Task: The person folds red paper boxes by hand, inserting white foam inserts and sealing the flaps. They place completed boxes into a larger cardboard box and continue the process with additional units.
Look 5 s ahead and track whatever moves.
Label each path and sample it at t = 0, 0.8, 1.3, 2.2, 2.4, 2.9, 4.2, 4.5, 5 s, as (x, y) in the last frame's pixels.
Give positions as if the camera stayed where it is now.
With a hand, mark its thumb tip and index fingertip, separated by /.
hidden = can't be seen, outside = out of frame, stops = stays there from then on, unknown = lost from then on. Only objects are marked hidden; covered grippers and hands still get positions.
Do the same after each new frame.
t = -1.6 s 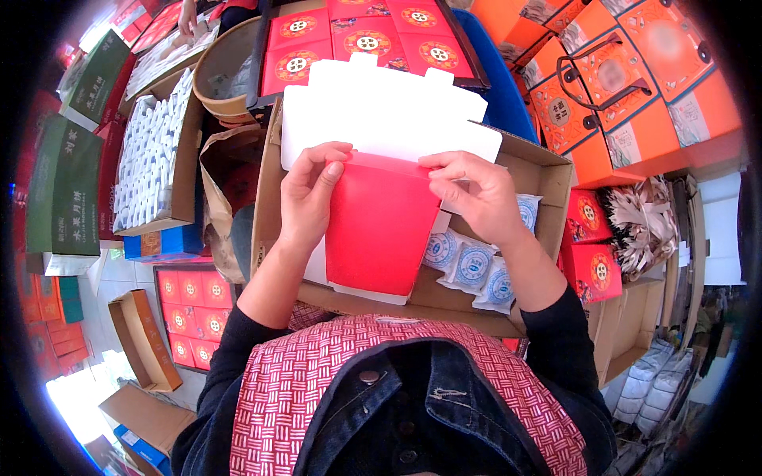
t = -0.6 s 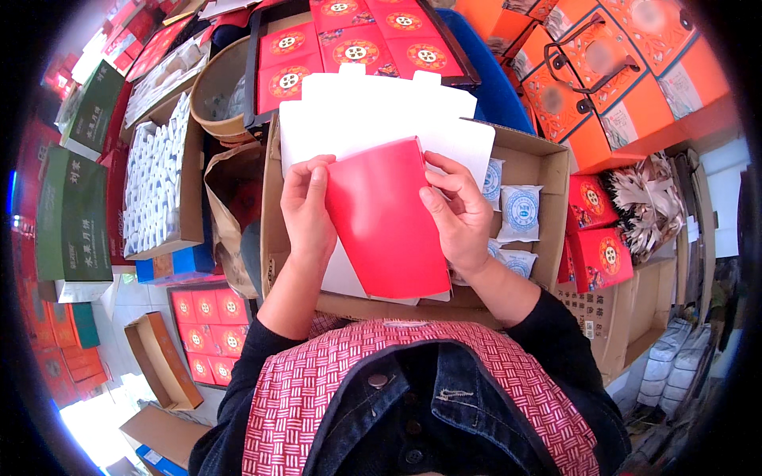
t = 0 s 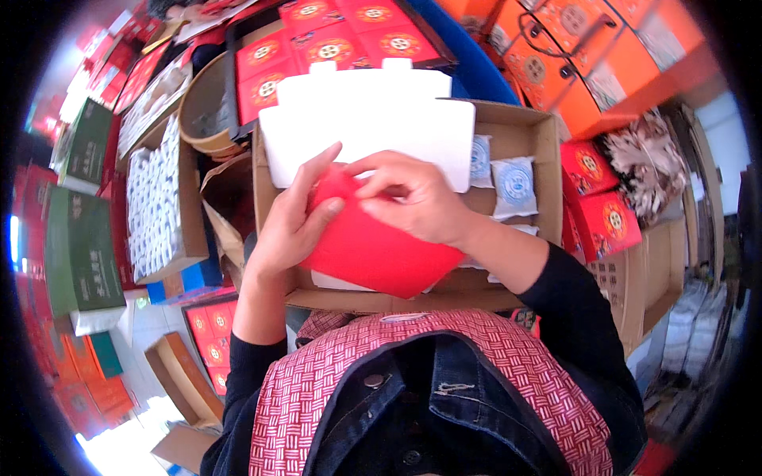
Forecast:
red paper box with gold emblem: (375, 238) (372, 232) (382, 252) (349, 207) (344, 206) (352, 204) (389, 211) (385, 240) (376, 240)
white packet with blue round print: (479, 159) (479, 159) (479, 159) (499, 176) (501, 179) (553, 150) hidden hidden hidden
left hand: (339, 196)/(336, 151) (292, 203)/(300, 194) (307, 216)/(312, 207) (282, 214)/(292, 202) (280, 217)/(289, 209) (286, 201)/(297, 192) (343, 253)/(330, 235) (338, 210)/(326, 172) (327, 185)/(341, 173)
right hand: (370, 202)/(363, 196) (471, 175)/(484, 136) (417, 210)/(412, 195) (467, 186)/(466, 143) (477, 183)/(462, 150) (571, 116)/(587, 135) (427, 182)/(456, 127) (433, 200)/(433, 163) (425, 193)/(416, 175)

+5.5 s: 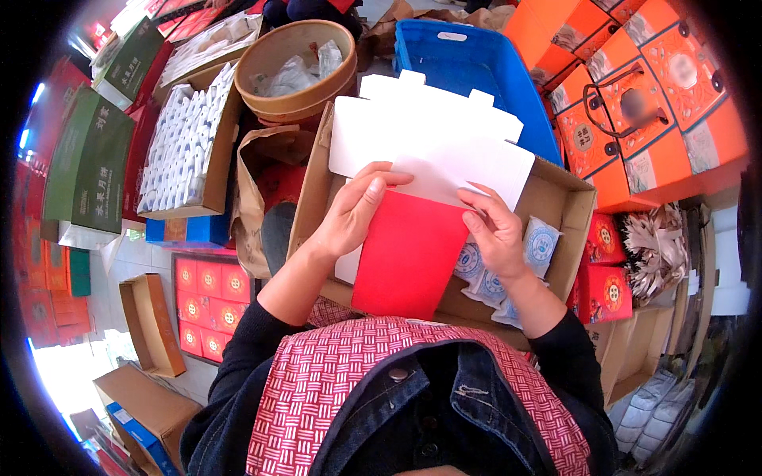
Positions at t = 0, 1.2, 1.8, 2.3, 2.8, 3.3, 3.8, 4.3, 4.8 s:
red paper box with gold emblem: (408, 250) (413, 250) (407, 254) (422, 254) (417, 259) (407, 248) (423, 161) (449, 173) (629, 288)
left hand: (387, 181)/(408, 184) (383, 183)/(389, 157) (368, 192)/(396, 160) (394, 193)/(400, 184) (410, 218)/(402, 192) (387, 161)/(391, 165) (350, 190)/(364, 171) (373, 196)/(385, 184) (412, 244)/(422, 231)
right hand: (465, 217)/(460, 196) (439, 188)/(418, 169) (426, 195)/(416, 183) (478, 196)/(467, 193) (464, 226)/(468, 212) (460, 198)/(439, 182) (423, 230)/(428, 195) (454, 242)/(461, 218) (606, 307)/(606, 301)

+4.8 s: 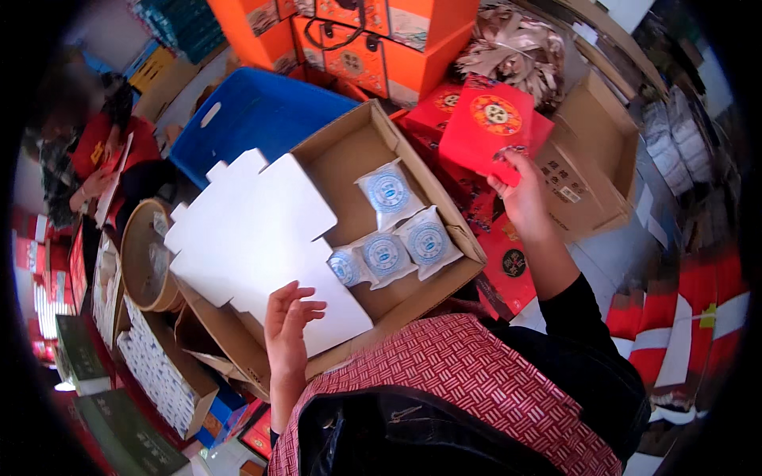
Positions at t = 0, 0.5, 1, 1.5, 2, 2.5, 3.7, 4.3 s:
red paper box with gold emblem: (488, 129) (446, 97) (449, 102) stops
stack of flat white-and-red box blanks: (264, 248) (264, 248) (264, 248) (273, 260) (269, 280) (263, 287) (252, 294) (255, 298)
left hand: (295, 301)/(297, 283) (299, 310)/(301, 297) (293, 310)/(290, 299) (267, 315)/(250, 307) (271, 334)/(267, 322) (264, 336)/(256, 316) (285, 362)/(293, 367) (280, 366)/(289, 371)
right hand: (511, 152)/(508, 146) (461, 110)/(487, 110) (473, 108)/(495, 101) (345, 269)/(322, 254) (366, 310)/(340, 299) (348, 360)/(318, 341) (322, 359)/(322, 351) (340, 317)/(331, 298)

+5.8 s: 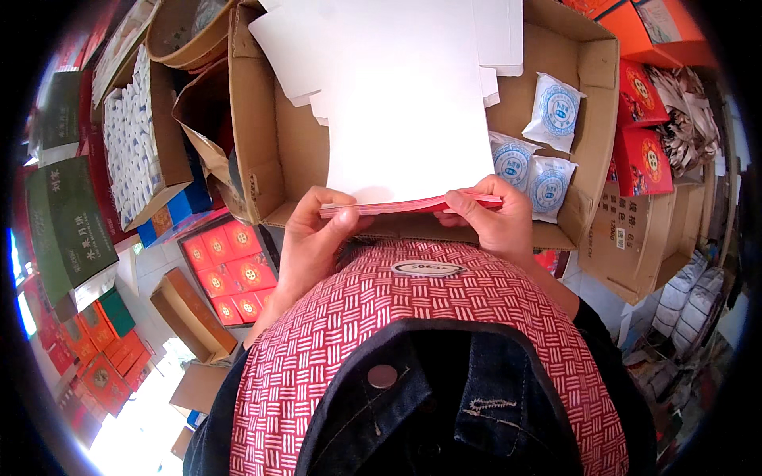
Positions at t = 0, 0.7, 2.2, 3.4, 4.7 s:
stack of flat white-and-red box blanks: (405, 89) (381, 84) (407, 79) (407, 135) (401, 129)
left hand: (353, 205)/(351, 209) (348, 235)/(323, 236) (364, 147)/(342, 144) (317, 183)/(338, 155) (340, 160)/(351, 143)
right hand: (450, 193)/(457, 202) (477, 144)/(453, 124) (459, 138)/(469, 108) (493, 168)/(489, 144) (472, 148)/(463, 134)

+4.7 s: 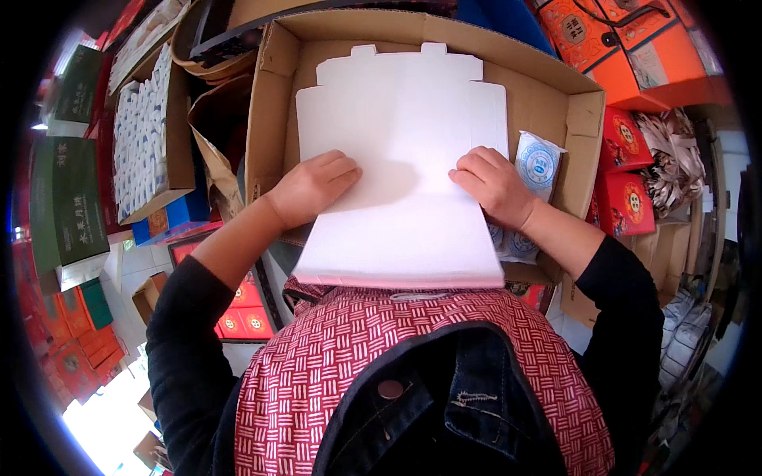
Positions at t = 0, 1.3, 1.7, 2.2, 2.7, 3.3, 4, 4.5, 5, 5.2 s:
stack of flat white-and-red box blanks: (401, 167) (407, 172) (398, 172) (399, 176) (399, 179) (401, 189) (401, 165) (413, 167) stops
left hand: (343, 189)/(355, 175) (322, 213)/(345, 209) (349, 110)/(341, 59) (347, 105)/(351, 80) (337, 101)/(344, 79) (346, 108)/(347, 91) (327, 146)/(317, 148) (332, 145)/(315, 130) (337, 155)/(296, 120) (330, 217)/(318, 162)
right hand: (464, 189)/(457, 175) (495, 185)/(479, 169) (432, 112)/(424, 54) (435, 89)/(428, 64) (434, 81)/(425, 71) (430, 95)/(434, 92) (493, 108)/(500, 117) (493, 117)/(505, 115) (489, 122)/(508, 104) (513, 151)/(524, 126)

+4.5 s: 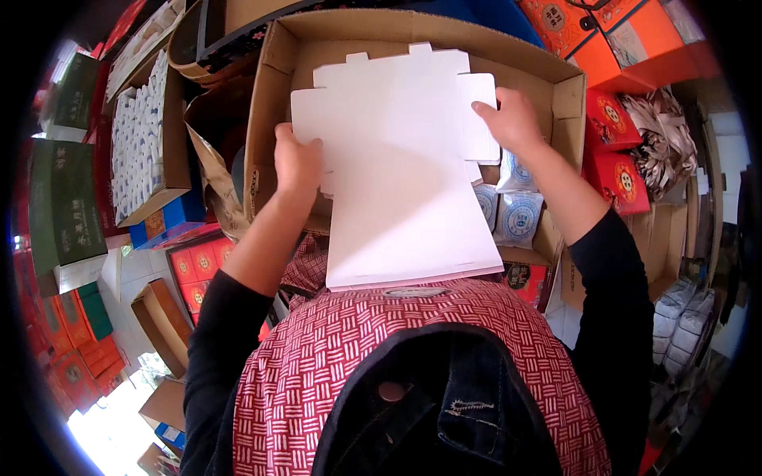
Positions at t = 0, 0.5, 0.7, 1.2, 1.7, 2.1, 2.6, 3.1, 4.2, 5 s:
stack of flat white-and-red box blanks: (401, 164) (401, 162) (400, 161) (403, 167) (361, 98) stops
single red-and-white box blank: hidden hidden hidden (402, 173) (400, 169) (391, 166) (411, 203) (417, 183) (415, 191) (405, 194)
left hand: (318, 140)/(303, 127) (324, 150)/(285, 118) (315, 207)/(304, 154) (345, 282)/(350, 236) (340, 259)/(331, 240) (339, 256)/(344, 229) (339, 249)/(342, 203) (344, 198)/(333, 151) (385, 215)/(373, 174) (363, 197)/(353, 178)
right hand: (475, 106)/(487, 104) (471, 112)/(489, 93) (493, 131)/(501, 106) (473, 270)/(479, 232) (468, 253)/(469, 224) (451, 208)/(453, 203) (433, 91)/(433, 105) (416, 142)/(422, 133) (377, 157)/(344, 138) (380, 160)/(345, 148)

